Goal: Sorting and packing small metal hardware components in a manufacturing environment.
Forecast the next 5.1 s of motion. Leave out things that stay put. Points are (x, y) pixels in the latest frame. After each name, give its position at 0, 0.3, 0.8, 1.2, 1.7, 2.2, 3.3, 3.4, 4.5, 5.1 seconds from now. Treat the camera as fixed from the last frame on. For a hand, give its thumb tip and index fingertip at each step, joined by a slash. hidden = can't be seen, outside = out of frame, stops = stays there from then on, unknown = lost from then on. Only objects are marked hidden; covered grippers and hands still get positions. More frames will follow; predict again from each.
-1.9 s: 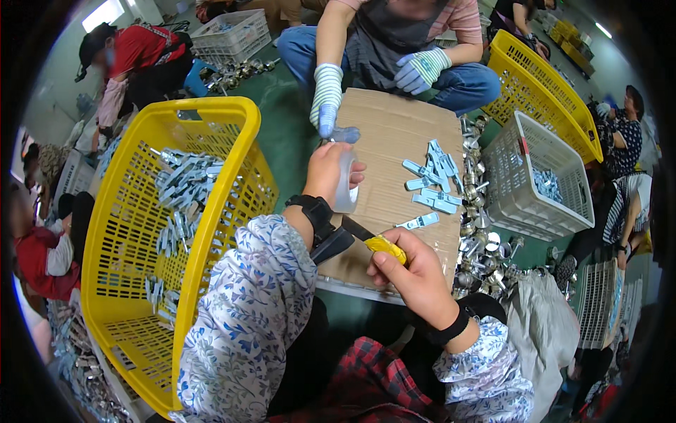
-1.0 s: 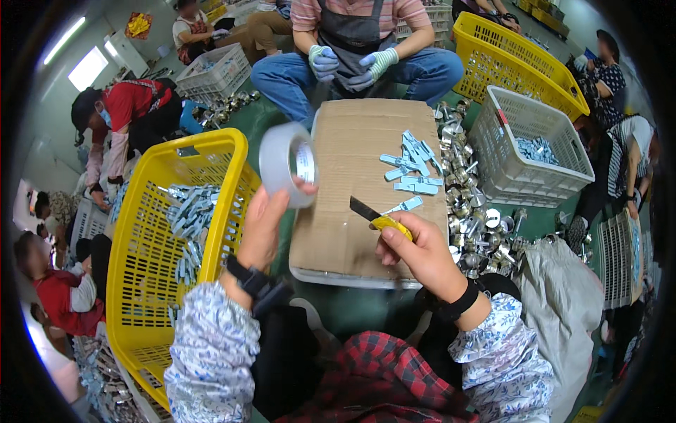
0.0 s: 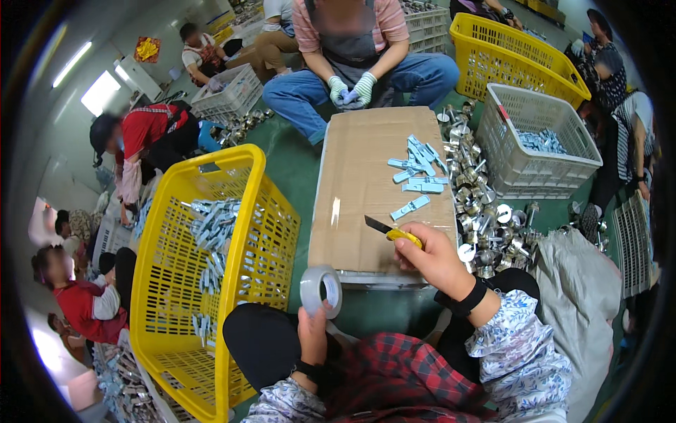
roll of clear tape: (321, 292) (327, 295) (350, 289) (362, 294) (349, 304) (359, 305) (350, 316) (350, 315) (349, 314) (344, 314)
yellow utility knife: (396, 234) (396, 238) (428, 226) (423, 234) (382, 286) (407, 292) (394, 298) (395, 296) (387, 297) (370, 288)
left hand: (323, 309)/(323, 301) (320, 304)/(325, 297) (358, 314)/(335, 288) (351, 269)/(342, 268) (344, 280)/(337, 282) (354, 282)/(346, 278) (349, 293)/(343, 286) (349, 293)/(342, 285) (350, 302)/(343, 287) (344, 301)/(346, 291)
right hand: (399, 243)/(395, 243) (400, 247)/(395, 245) (414, 239)/(410, 238) (404, 246)/(401, 247) (376, 288)/(371, 284) (398, 295)/(393, 291) (391, 293)/(391, 292) (391, 293)/(390, 292) (380, 287)/(390, 288) (379, 272)/(378, 278)

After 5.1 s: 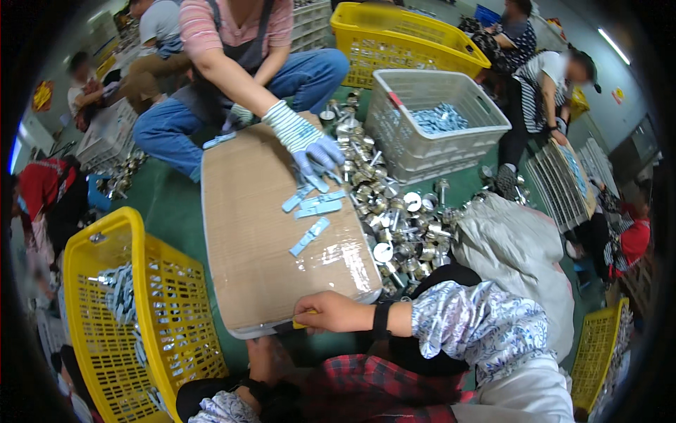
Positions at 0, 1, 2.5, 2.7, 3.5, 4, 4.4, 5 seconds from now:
yellow utility knife: (297, 324) (315, 285) stops
left hand: (277, 345)/(275, 334) (281, 338)/(279, 332) (261, 331)/(261, 325) (261, 331)/(262, 328) (259, 331)/(259, 325) (261, 332)/(257, 322) (262, 331)/(259, 325) (267, 330)/(264, 323)
right hand: (300, 315)/(301, 320) (326, 286)/(312, 273) (425, 339)/(422, 333) (421, 345)/(419, 336) (406, 355)/(417, 336) (410, 352)/(421, 330) stops

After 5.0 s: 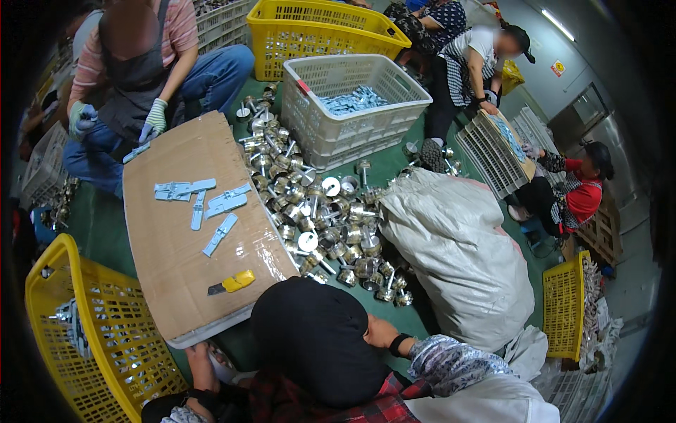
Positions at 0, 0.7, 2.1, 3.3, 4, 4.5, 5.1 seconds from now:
roll of clear tape: (222, 365) (231, 358) (229, 361) (223, 364) (223, 363) (221, 364) (233, 349)
light blue metal latch piece: hidden hidden (190, 242) (306, 205) (314, 210) (358, 259) hidden
left hand: (203, 338)/(200, 331) (219, 338)/(213, 331) (211, 339)/(200, 332) (205, 337)/(201, 331) (207, 340)/(199, 332) (205, 339)/(201, 333) (218, 338)/(211, 331)
right hand: (355, 338)/(363, 316) (382, 328)/(380, 320) (203, 229)/(194, 228) (323, 221)/(314, 208) (331, 220)/(323, 215) (363, 271)/(358, 265) (365, 284)/(357, 277)

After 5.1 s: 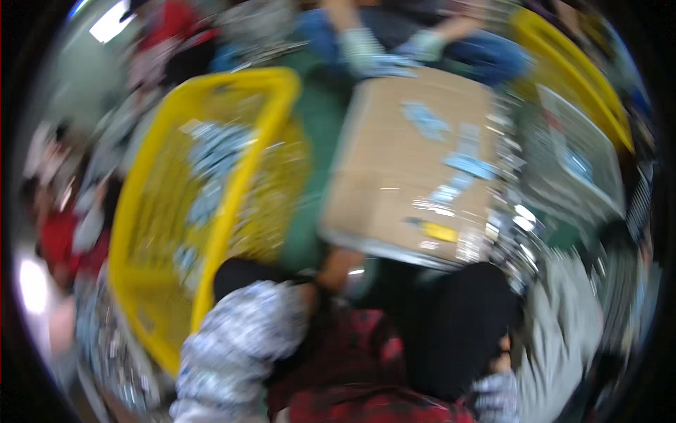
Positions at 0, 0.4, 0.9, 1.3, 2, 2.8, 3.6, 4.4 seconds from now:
roll of clear tape: (356, 277) (354, 277) (352, 276) (350, 276) (336, 274) (351, 281) (342, 279) hidden
light blue metal latch piece: hidden hidden hidden (474, 339) (471, 349) (498, 367) hidden hidden
left hand: (354, 260)/(352, 249) (374, 250)/(363, 245) (374, 246)/(362, 240) (356, 249)/(354, 241) (343, 243)/(343, 243) (357, 254)/(356, 248) (357, 255)/(355, 247) (368, 247)/(351, 230)
right hand: (491, 314)/(490, 305) (471, 301)/(468, 295) (471, 308)/(468, 302) (467, 342)/(464, 339) (465, 352)/(458, 353) (491, 368)/(492, 364) (488, 275)/(483, 275) (452, 246)/(455, 222)

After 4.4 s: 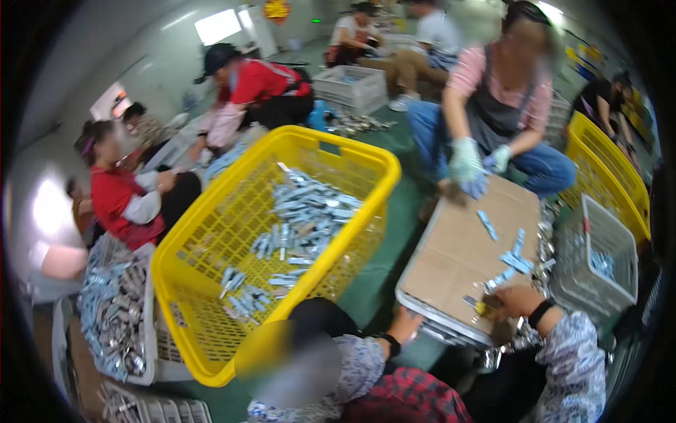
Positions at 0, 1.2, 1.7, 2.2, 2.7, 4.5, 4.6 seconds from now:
right hand: (493, 318)/(498, 300) (479, 317)/(479, 314) stops

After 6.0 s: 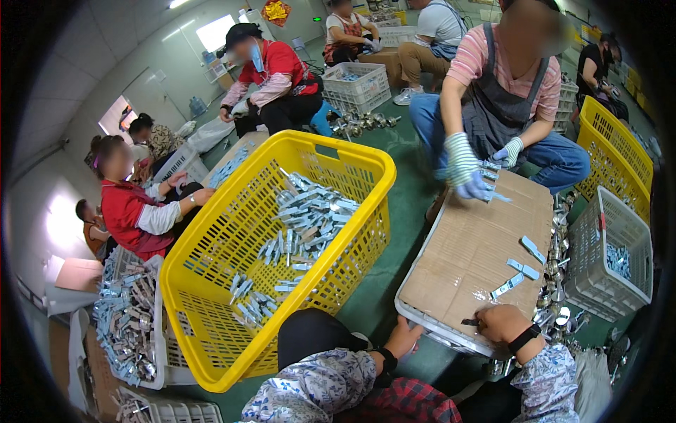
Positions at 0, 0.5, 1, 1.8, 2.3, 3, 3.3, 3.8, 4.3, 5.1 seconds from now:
roll of clear tape: (414, 345) (414, 347) (404, 349) (397, 347) (398, 343) (391, 347) (401, 344) stops
yellow utility knife: (476, 323) (478, 325) (472, 323) (462, 320) stops
left hand: (423, 325)/(412, 318) (424, 326)/(413, 317) (415, 327)/(407, 314) (409, 316)/(404, 303) (408, 319)/(405, 312) (402, 327)/(401, 319) (405, 324)/(406, 319) (400, 320)/(405, 318) stops

